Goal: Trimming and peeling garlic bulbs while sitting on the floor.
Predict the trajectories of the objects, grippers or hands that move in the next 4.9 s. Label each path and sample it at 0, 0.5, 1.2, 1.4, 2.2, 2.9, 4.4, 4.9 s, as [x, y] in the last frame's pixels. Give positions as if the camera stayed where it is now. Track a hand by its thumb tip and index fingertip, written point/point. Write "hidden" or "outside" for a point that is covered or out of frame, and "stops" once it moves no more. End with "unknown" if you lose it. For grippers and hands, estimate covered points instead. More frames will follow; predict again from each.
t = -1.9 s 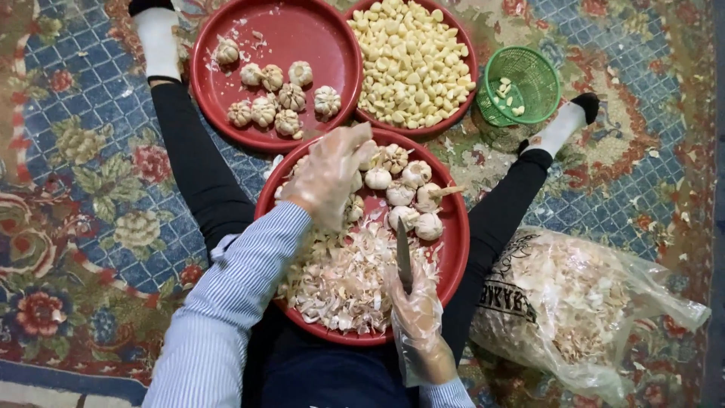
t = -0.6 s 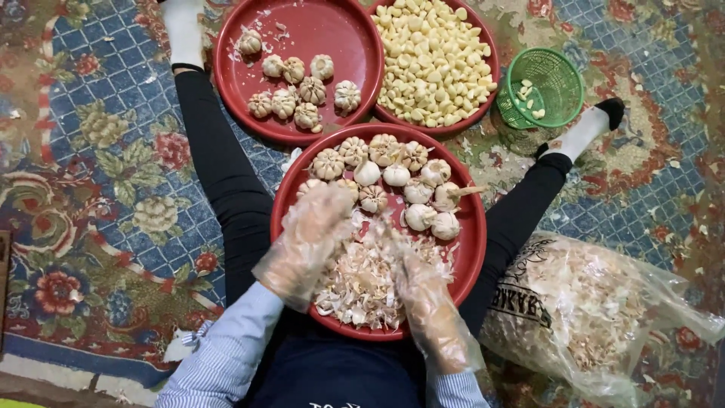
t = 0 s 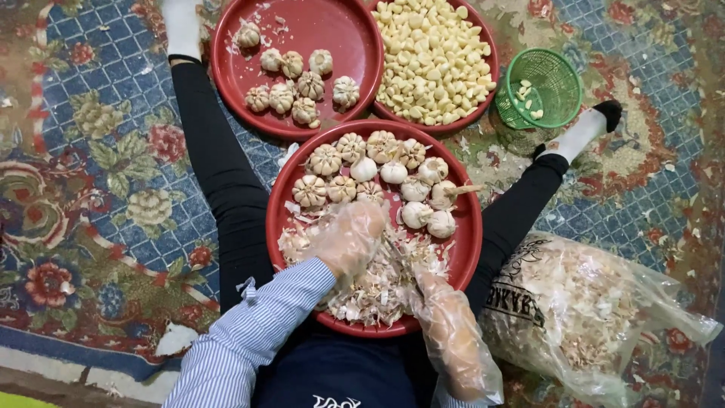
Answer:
small kitchen knife: [401, 258] [428, 250] [404, 253] [402, 257] [402, 258] [403, 264] [401, 254] [412, 248]
pale garlic clove: hidden [389, 222] [386, 252] [385, 267] [388, 281] [383, 283] [389, 282] [389, 275]
pile of garlic skins: [365, 281] [342, 244] stops
left hand: [365, 220]/[379, 208] [381, 220]/[377, 228] [381, 264]/[385, 251] [384, 272]/[389, 262] [381, 290]/[392, 272] [382, 285]/[385, 277] [382, 282]/[395, 271] [380, 257]/[374, 254]
right hand: [406, 295]/[405, 272] [417, 273]/[420, 254] [391, 275]/[396, 248] [391, 279]/[392, 253] [392, 289]/[395, 261] [391, 290]/[390, 269] [383, 279]/[387, 259] [398, 276]/[411, 251]

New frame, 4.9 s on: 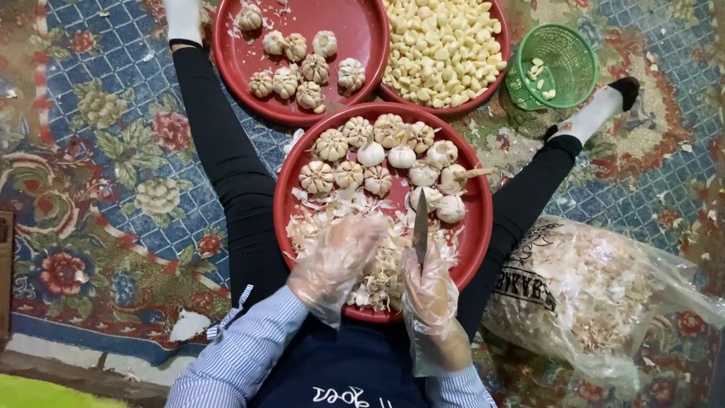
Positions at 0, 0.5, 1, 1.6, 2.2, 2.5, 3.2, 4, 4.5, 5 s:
small kitchen knife: [420, 230] [411, 237] [418, 244] [409, 244] [410, 247] [403, 243] [408, 237] [400, 241] [399, 244] [403, 237]
pale garlic clove: [395, 257] [395, 250] [379, 241] [393, 247] [394, 246] [392, 251] [392, 241] stops
left hand: [386, 239]/[380, 237] [398, 260]/[408, 235] [385, 240]/[387, 235] [389, 251]/[403, 244] [391, 254]/[395, 247] [393, 253]/[395, 247] [388, 250]/[394, 240] [398, 245]/[397, 234] stops
right hand: [406, 259]/[419, 234] [395, 265]/[404, 231] [404, 257]/[406, 228] [391, 260]/[392, 234] [401, 267]/[400, 239] [391, 269]/[394, 235] [392, 259]/[395, 233] [390, 256]/[388, 238] [387, 251]/[386, 234] [391, 261]/[390, 229]

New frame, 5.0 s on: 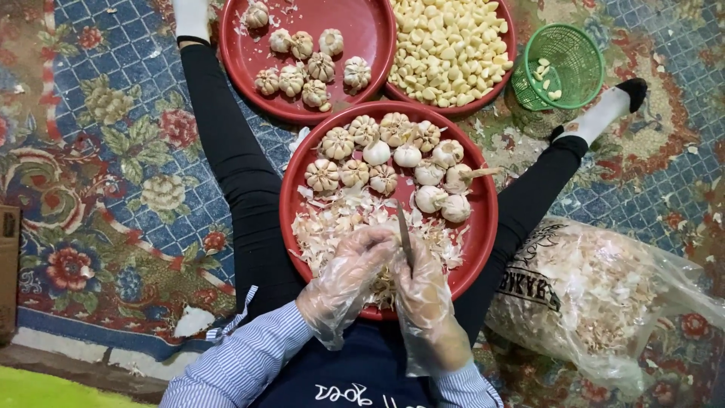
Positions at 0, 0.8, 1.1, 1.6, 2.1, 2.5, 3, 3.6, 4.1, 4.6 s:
small kitchen knife: [404, 239] [416, 238] [410, 244] [432, 241] [415, 232] [417, 231] [406, 239] [404, 236] [407, 236] [412, 226]
left hand: [398, 247]/[399, 236] [398, 246]/[404, 232] [396, 254]/[402, 247] [393, 251]/[400, 237] [394, 250]/[402, 236] [407, 246]/[410, 230] [404, 240]/[405, 226] [388, 244]/[393, 224] [389, 246]/[396, 231] [388, 244]/[388, 221]
right hand: [393, 263]/[392, 231] [401, 258]/[401, 241] [398, 260]/[398, 240] [422, 263]/[426, 227] [401, 258]/[406, 236] [397, 251]/[403, 229] [404, 260]/[404, 222] [398, 268]/[401, 228] [394, 257]/[393, 222] [414, 251]/[417, 235]

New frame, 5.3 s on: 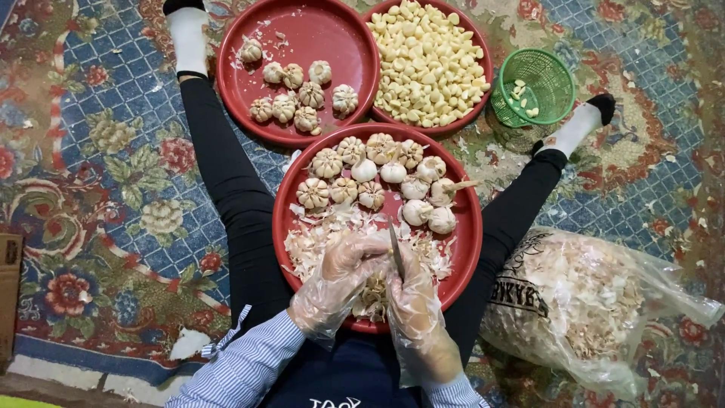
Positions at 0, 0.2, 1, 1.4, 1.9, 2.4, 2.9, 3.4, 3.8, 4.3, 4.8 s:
small kitchen knife: [397, 252] [400, 250] [398, 246] [396, 243] [401, 235] [389, 241] [399, 248] [401, 244] [399, 246] [399, 248] [414, 242]
pale garlic clove: [385, 260] [387, 257] [386, 254] [387, 247] [370, 233] [381, 242] stops
left hand: [384, 266]/[392, 249] [383, 265]/[391, 251] [385, 263]/[392, 246] [391, 255]/[389, 230] [372, 236]/[375, 234] [382, 249]/[381, 235] [384, 255]/[383, 237] [380, 249]/[377, 246] [386, 247]/[386, 246] [388, 259]/[387, 241] [388, 261]/[388, 241]
right hand: [390, 277]/[381, 243] [392, 278]/[394, 243] [389, 270]/[383, 241] [391, 267]/[382, 238] [388, 255]/[394, 229] [391, 279]/[393, 224] [396, 266]/[396, 224] [393, 266]/[398, 237] [390, 265]/[393, 241] [383, 265]/[389, 233] [406, 265]/[399, 250]

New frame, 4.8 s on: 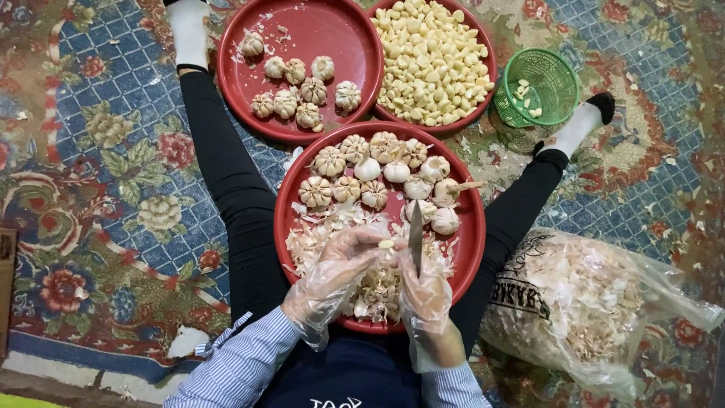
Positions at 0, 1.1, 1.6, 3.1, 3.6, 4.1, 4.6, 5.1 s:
small kitchen knife: [416, 239] [417, 218] [489, 102] [407, 247] [404, 263] [437, 236] [422, 249] [405, 264]
pale garlic clove: [386, 244] [387, 230] [470, 110] hidden hidden hidden hidden hidden
left hand: [390, 260]/[390, 239] [376, 233]/[382, 219] [361, 226]/[373, 225] [372, 275]/[377, 255] [330, 246]/[343, 211] [385, 310]/[387, 236] [363, 267]/[367, 248] [358, 286]/[356, 242]
right hand: [407, 263]/[400, 247] [397, 246]/[396, 235] [455, 118]/[463, 110] [394, 262]/[396, 238] [381, 273]/[392, 239] [413, 250]/[421, 244] [392, 287]/[392, 262] [388, 285]/[396, 253]

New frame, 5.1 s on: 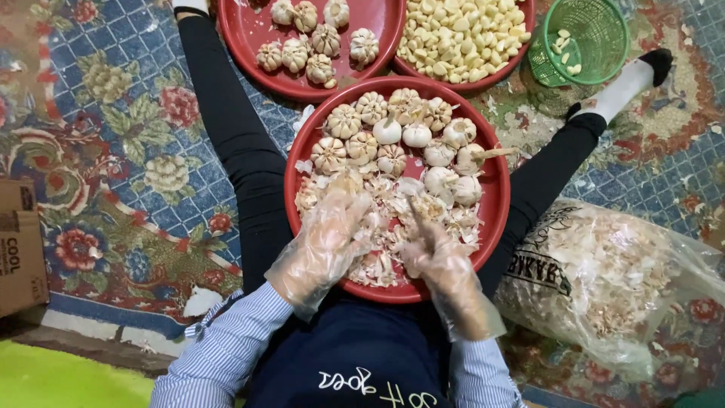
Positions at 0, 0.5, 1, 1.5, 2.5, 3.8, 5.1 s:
small kitchen knife: [421, 230] [462, 218] [420, 256] [427, 221] [422, 237] [453, 208] hidden
pile of garlic skins: [385, 229] [377, 220] [385, 216] [385, 216] [385, 216] [385, 216] [368, 238]
left hand: [370, 252]/[369, 205] [409, 265]/[393, 265] [390, 251]/[402, 233] [396, 248]/[409, 229] [386, 265]/[410, 237] [361, 227]/[375, 206] [341, 233]/[335, 202]
right hand: [403, 252]/[412, 218] [438, 238]/[448, 216] [401, 264]/[404, 259] [395, 244]/[403, 235] [397, 255]/[399, 250] [425, 225]/[433, 200] [409, 228]/[395, 208]

